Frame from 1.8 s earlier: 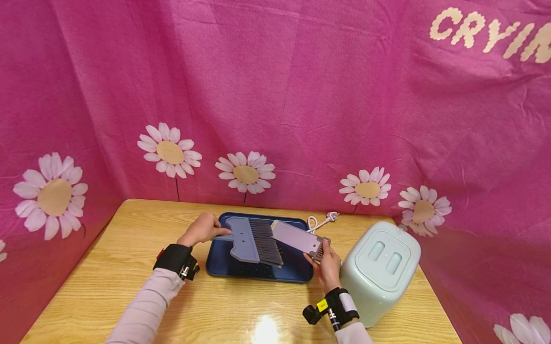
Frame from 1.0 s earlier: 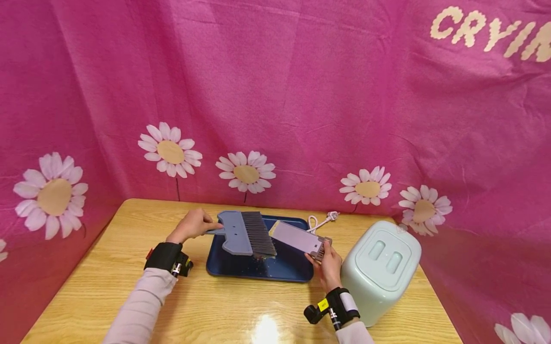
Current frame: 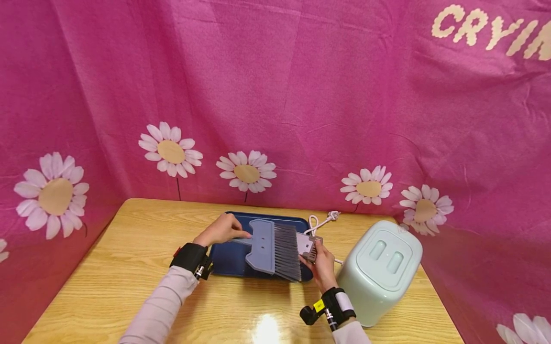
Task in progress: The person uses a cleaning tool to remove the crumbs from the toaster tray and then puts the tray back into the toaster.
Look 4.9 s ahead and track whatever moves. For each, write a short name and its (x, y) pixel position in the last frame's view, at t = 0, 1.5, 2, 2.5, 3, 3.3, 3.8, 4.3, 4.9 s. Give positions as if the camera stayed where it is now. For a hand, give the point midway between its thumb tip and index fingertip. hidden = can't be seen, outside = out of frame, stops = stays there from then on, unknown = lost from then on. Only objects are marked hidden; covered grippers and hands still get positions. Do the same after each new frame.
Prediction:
blue-gray hand brush: (265, 247) (248, 238) (246, 239) (243, 239) (243, 234) (262, 241) (267, 246) (253, 239) (249, 236)
left hand: (249, 237) (234, 233) (231, 233) (227, 231) (229, 229) (246, 233) (252, 236) (239, 233) (235, 231)

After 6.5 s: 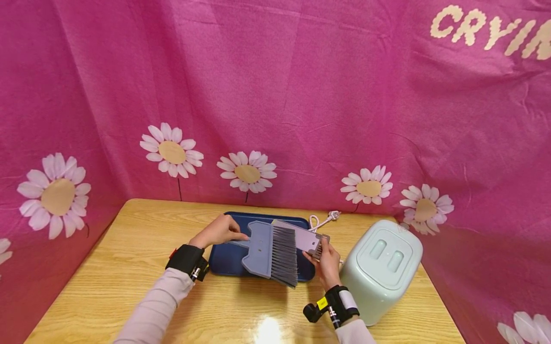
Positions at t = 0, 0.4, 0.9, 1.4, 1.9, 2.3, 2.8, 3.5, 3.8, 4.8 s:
blue-gray hand brush: (263, 249) (263, 252) (252, 250) (246, 245) (242, 244) (242, 239) (269, 246) (265, 244) (260, 241) (251, 239)
left hand: (247, 239) (249, 241) (238, 239) (232, 236) (230, 236) (227, 231) (251, 238) (247, 237) (244, 236) (235, 234)

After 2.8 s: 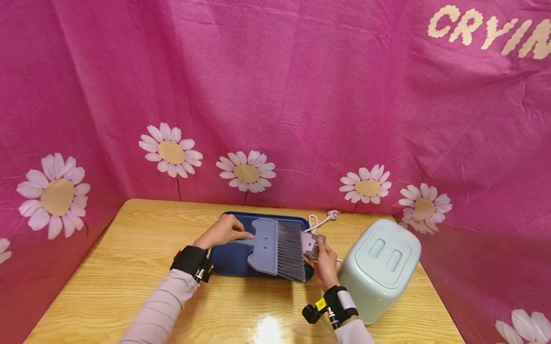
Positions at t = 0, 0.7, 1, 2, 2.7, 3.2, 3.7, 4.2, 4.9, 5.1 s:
blue-gray hand brush: (268, 246) (264, 244) (259, 241) (250, 238) (243, 237) (254, 234) (258, 240) (255, 237) (250, 238) (249, 238)
silver toaster crumb tray: (307, 242) (301, 242) (298, 240) (299, 236) stops
left hand: (251, 238) (246, 237) (243, 235) (234, 233) (227, 229) (237, 230) (238, 231) (237, 231) (233, 230) (232, 229)

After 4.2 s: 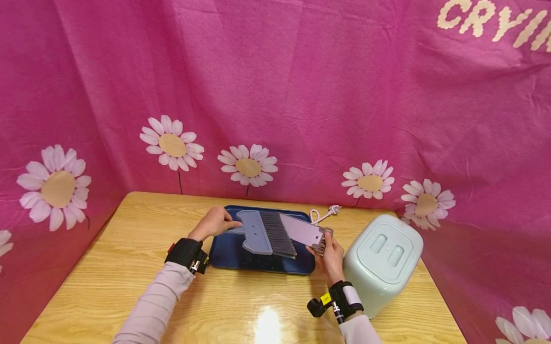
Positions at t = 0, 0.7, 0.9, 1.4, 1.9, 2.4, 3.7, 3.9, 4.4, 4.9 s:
blue-gray hand brush: (257, 232) (251, 233) (250, 233) (245, 234) (253, 241) (244, 239) (165, 244) (169, 247) (174, 237) (174, 238)
silver toaster crumb tray: (301, 231) (299, 228) (300, 228) (299, 229) (300, 228) (299, 229) (294, 239) stops
left hand: (239, 226) (234, 225) (233, 224) (228, 221) (236, 230) (227, 230) (164, 259) (169, 261) (177, 260) (183, 245)
right hand: (325, 229) (324, 227) (324, 226) (325, 227) (325, 227) (326, 229) (323, 238) stops

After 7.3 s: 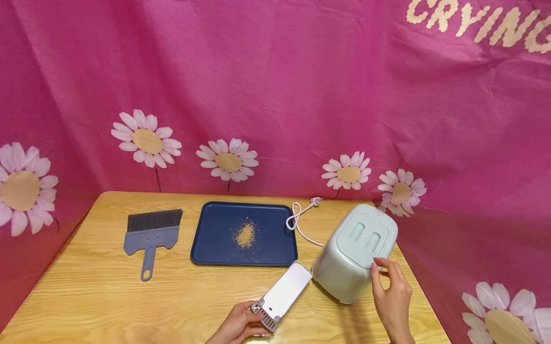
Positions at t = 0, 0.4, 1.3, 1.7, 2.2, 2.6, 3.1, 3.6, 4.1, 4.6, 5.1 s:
silver toaster crumb tray: (285, 293) (298, 310) (309, 308) (314, 307) (318, 304) (320, 302) (322, 298) (323, 298) stops
left hand: (270, 304) (280, 323) unknown
right hand: (369, 258) (353, 252) (354, 254) (355, 264) stops

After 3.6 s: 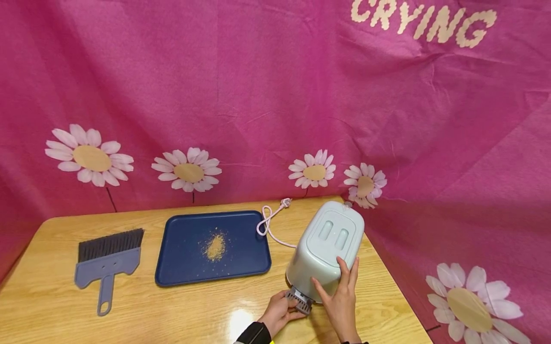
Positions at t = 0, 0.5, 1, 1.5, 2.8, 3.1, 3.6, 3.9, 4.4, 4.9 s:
left hand: (299, 292) (301, 289) (303, 288) (305, 289) (301, 294) (300, 295) (299, 278) stops

